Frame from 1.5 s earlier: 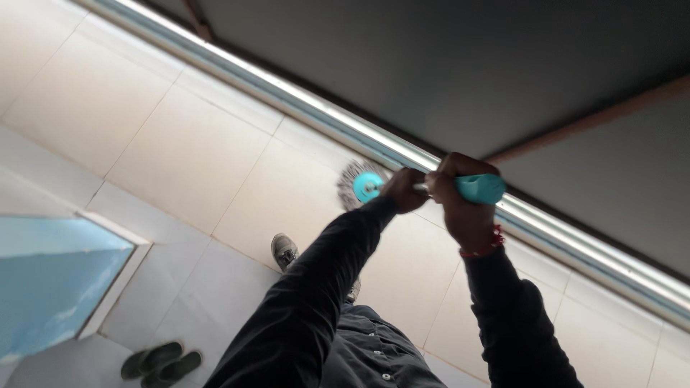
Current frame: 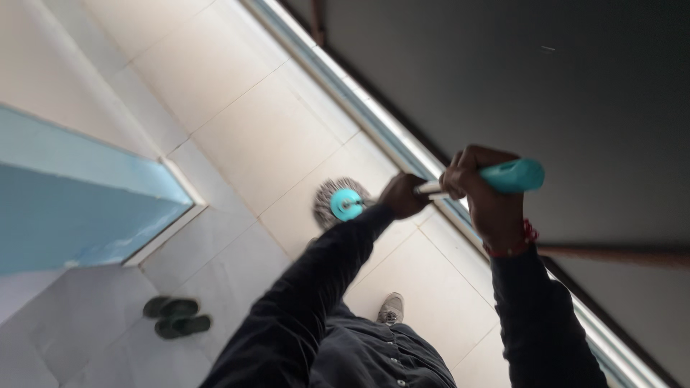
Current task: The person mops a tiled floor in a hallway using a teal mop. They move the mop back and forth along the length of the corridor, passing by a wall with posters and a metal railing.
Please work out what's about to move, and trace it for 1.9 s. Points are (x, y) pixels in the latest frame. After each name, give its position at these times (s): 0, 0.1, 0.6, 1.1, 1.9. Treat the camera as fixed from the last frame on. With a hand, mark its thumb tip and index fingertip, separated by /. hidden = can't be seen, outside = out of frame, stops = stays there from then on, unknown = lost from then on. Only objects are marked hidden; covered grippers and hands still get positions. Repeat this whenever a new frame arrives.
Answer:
teal spin mop: (348, 204) (368, 208) (401, 194) (340, 254) (358, 306)
left hand: (430, 199)/(428, 191) (439, 202)/(435, 197) (451, 194)/(446, 191) (388, 226)/(382, 226) (406, 263)/(404, 263)
right hand: (452, 175)/(463, 191) (451, 180)/(457, 191) (442, 189)/(457, 198) (384, 251)/(401, 263) (431, 325)/(452, 339)

